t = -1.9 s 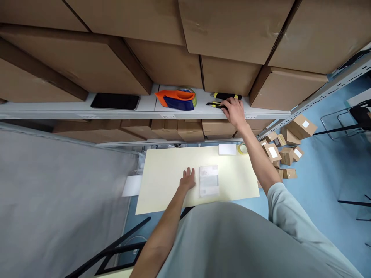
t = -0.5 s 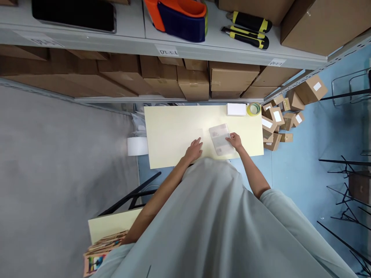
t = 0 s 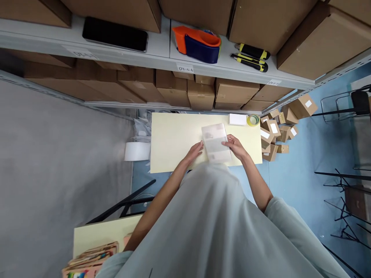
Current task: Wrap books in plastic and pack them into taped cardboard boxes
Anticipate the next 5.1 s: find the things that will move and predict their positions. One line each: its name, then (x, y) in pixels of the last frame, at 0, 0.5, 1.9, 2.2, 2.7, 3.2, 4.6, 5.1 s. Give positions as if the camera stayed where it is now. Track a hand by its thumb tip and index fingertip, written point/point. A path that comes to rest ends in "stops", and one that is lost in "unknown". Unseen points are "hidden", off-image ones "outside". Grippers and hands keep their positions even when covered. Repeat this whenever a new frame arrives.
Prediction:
plastic-wrapped book: (216, 143) (210, 144) (196, 137) (201, 145) (193, 146) (173, 138) (164, 132) (164, 132)
right hand: (223, 143)/(226, 140) (217, 144)/(221, 142) (197, 151)/(196, 149) (208, 145)/(209, 146) (205, 148)/(204, 145) (181, 138)/(185, 137) (177, 155)/(179, 153) (166, 189)/(168, 182)

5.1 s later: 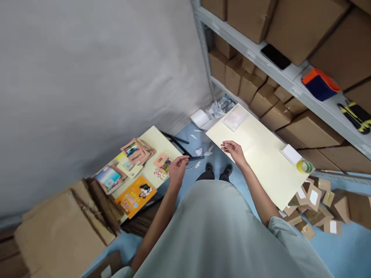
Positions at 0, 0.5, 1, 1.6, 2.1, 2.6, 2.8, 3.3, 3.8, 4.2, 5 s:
long brown cardboard box: hidden hidden hidden (16, 259) outside (48, 157) (151, 146) (276, 152) (267, 160) (265, 147) (267, 146)
left hand: (187, 158)/(188, 157) (103, 210)/(111, 210) (85, 239)/(67, 244) outside outside (51, 215)/(64, 199) (130, 192)/(142, 181) (250, 173)/(252, 168) (260, 147)/(255, 150) (255, 118)/(252, 121) (256, 117)/(253, 118)
right hand: (224, 144)/(222, 144) (125, 184)/(134, 181) (65, 239)/(65, 239) (46, 249)/(46, 249) outside (51, 204)/(86, 170) (136, 181)/(160, 158) (251, 166)/(256, 159) (274, 170)/(272, 167) (258, 168)/(253, 172) (287, 169)/(285, 169)

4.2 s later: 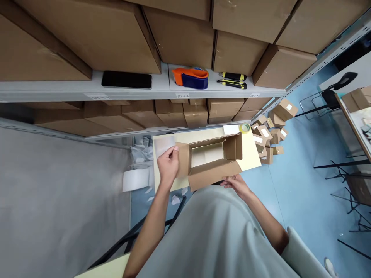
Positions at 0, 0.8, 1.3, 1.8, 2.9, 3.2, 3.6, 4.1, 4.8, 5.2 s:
long brown cardboard box: (210, 157) (211, 152) (216, 154) (218, 154) (217, 152) (220, 155) (221, 152) stops
left hand: (177, 148)/(180, 149) (177, 146)/(177, 145) (197, 161)/(185, 154) (205, 173)/(198, 161) (203, 157)/(198, 147) (204, 157)/(201, 150) (205, 155)/(202, 148) (206, 155)/(202, 148) (208, 156)/(204, 149) (208, 157)/(204, 150)
right hand: (222, 177)/(223, 181) (238, 150)/(237, 151) (237, 148)/(239, 143) (229, 132)/(232, 131) (234, 147)/(234, 143) (236, 150)/(236, 145) (238, 148)/(238, 144) stops

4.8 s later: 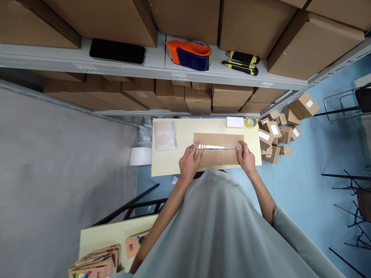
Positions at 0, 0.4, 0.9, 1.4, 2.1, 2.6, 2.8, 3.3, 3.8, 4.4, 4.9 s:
orange and blue tape dispenser: (189, 55) (189, 55) (189, 55) (189, 55) (189, 55) (189, 55) (189, 55) (189, 55) (190, 54) (216, 144) (220, 149)
right hand: (238, 148)/(239, 142) (238, 147)/(239, 141) (235, 147)/(236, 140) (244, 147)/(245, 141) (241, 148)/(241, 140) (234, 147)/(234, 140) (229, 144)/(231, 138) (204, 106)/(208, 94) (182, 62)/(196, 56) (217, 150)/(223, 149) (221, 156)/(226, 154)

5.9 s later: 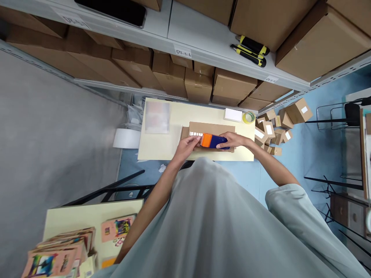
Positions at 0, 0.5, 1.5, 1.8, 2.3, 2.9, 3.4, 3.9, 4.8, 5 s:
left hand: (202, 137)/(202, 139) (201, 137)/(202, 140) (203, 141)/(202, 139) (201, 138)/(202, 139) (201, 143)/(201, 136) (200, 142)/(200, 137) (201, 139)/(200, 139) (200, 140)/(198, 137) (196, 141)/(200, 140) (196, 143)/(200, 142)
right hand: (216, 149)/(221, 147) (215, 149)/(221, 147) (214, 149)/(220, 147) (214, 149)/(220, 147) (214, 148)/(220, 147) (215, 148)/(220, 147) (215, 148)/(221, 146) (215, 147)/(221, 146) (214, 155)/(216, 152) (214, 157)/(216, 154)

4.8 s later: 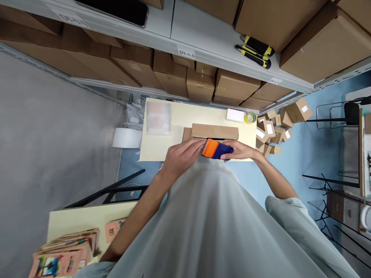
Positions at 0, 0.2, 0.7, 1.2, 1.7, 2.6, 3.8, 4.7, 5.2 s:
orange and blue tape dispenser: (217, 150) (217, 152) (213, 155) (217, 158) (218, 158) (212, 152) (209, 138) (212, 140) (216, 140)
left hand: (201, 146)/(205, 143) (202, 147)/(206, 146) (201, 153)/(209, 147) (207, 154)/(212, 153) (204, 150)/(206, 151) (195, 143)/(192, 135) (179, 136)/(177, 133) unknown
right hand: (220, 159)/(221, 156) (220, 162)/(221, 157) (214, 165)/(214, 157) (218, 169)/(216, 161) (220, 169)/(216, 163) (216, 161)/(216, 158) (208, 146)/(219, 145) (210, 148)/(219, 146) (213, 149)/(223, 147)

